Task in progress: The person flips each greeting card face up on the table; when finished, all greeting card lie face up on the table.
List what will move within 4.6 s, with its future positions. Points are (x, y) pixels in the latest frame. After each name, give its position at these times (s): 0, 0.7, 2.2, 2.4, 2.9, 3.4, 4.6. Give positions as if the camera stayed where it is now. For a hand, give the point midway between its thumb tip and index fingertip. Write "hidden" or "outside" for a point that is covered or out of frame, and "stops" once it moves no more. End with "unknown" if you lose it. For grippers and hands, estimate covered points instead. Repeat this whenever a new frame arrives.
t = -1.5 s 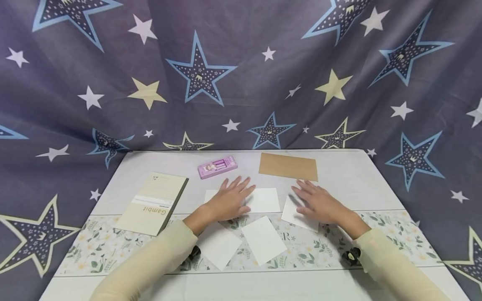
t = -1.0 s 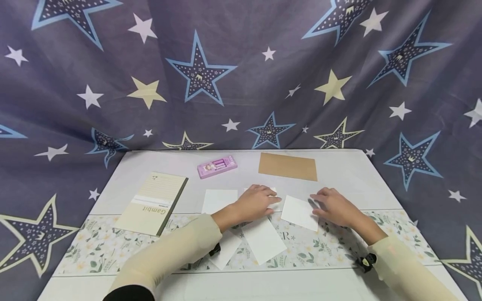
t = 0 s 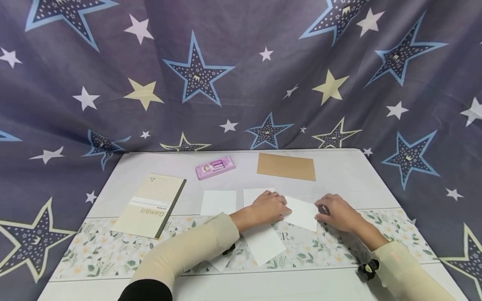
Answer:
white greeting card with calligraphy: (300, 213) (301, 209) (303, 193) (304, 195) (305, 196) (304, 197) (312, 201)
white greeting card with calligraphy: (252, 196) (252, 196) (252, 196) (252, 196) (252, 196) (252, 196) (259, 207)
left hand: (282, 215) (282, 199) (287, 193) (288, 194) (287, 196) (282, 193) (246, 205)
right hand: (310, 209) (311, 204) (308, 192) (308, 193) (307, 195) (307, 193) (267, 190)

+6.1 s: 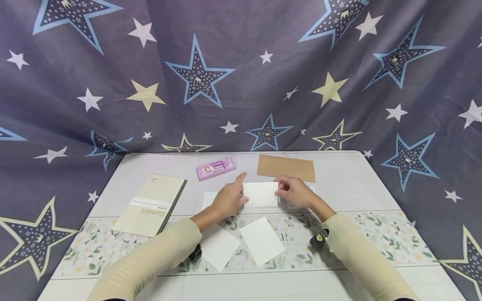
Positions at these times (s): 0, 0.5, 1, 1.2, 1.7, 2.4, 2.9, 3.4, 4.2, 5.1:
white greeting card with calligraphy: (261, 194) (263, 188) (268, 188) (267, 190) (266, 195) stops
left hand: (242, 186) (245, 187) (250, 190) (252, 192) (250, 196) (250, 198) (246, 207) (241, 223) (243, 228) (244, 224)
right hand: (270, 190) (275, 184) (275, 188) (273, 188) (271, 192) (269, 195) (269, 203) (270, 233) (269, 242) (270, 229)

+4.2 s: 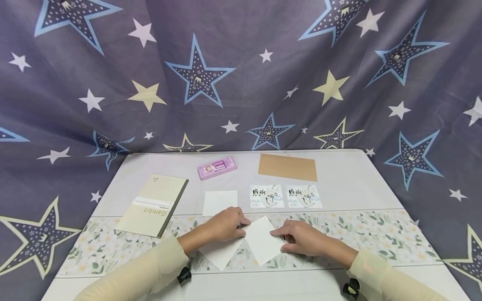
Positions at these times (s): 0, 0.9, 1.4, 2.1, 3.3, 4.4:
white greeting card with calligraphy: (264, 240) (266, 238) (273, 223) (280, 224) (311, 228) (312, 228)
left hand: (244, 228) (245, 223) (249, 213) (259, 210) (292, 223) (293, 223)
right hand: (270, 241) (271, 228) (278, 221) (285, 216) (313, 219) (314, 219)

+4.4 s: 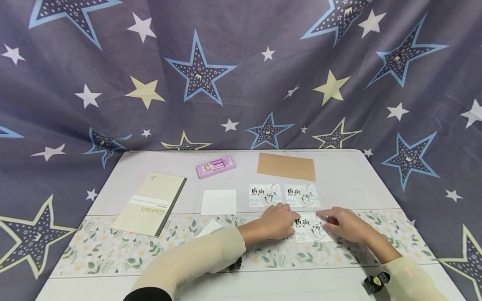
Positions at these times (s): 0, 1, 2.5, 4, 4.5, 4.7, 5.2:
white greeting card with calligraphy: (313, 227) (326, 222) stops
white greeting card with calligraphy: (211, 227) (211, 227) (221, 245) (223, 233) (233, 221) (237, 221) (244, 223)
left hand: (292, 223) (223, 214) (195, 236) (195, 229) (204, 218) (208, 217) (222, 215)
right hand: (313, 218) (260, 219) (225, 239) (233, 225) (238, 217) (238, 218) (246, 215)

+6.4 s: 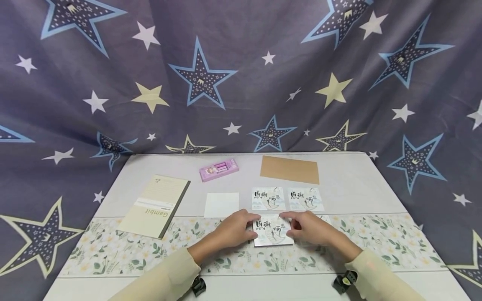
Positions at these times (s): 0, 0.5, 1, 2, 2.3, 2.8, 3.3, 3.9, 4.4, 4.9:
white greeting card with calligraphy: (221, 205) (221, 205) (221, 205) (221, 205) (221, 205) (222, 205) (222, 205) (223, 204) (222, 201) (226, 191)
left hand: (255, 225) (256, 226) (255, 227) (213, 204) (207, 205) (206, 207) (207, 207) (207, 206) (202, 201) (204, 190)
right hand: (277, 223) (278, 225) (277, 224) (248, 198) (239, 195) (234, 193) (234, 194) (231, 194) (230, 192) (234, 185)

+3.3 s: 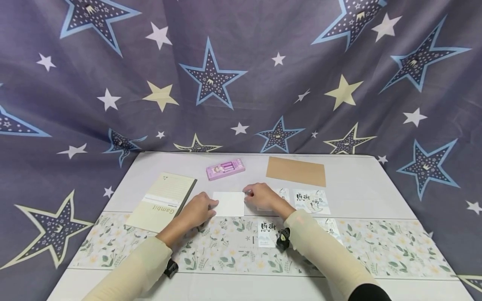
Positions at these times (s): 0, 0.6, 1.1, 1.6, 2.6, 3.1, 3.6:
white greeting card with calligraphy: (228, 204) (229, 203) (228, 200) (232, 191) (236, 193) (235, 197) (236, 199)
left hand: (213, 206) (213, 205) (208, 200) (211, 189) (221, 191) (222, 195) (223, 196)

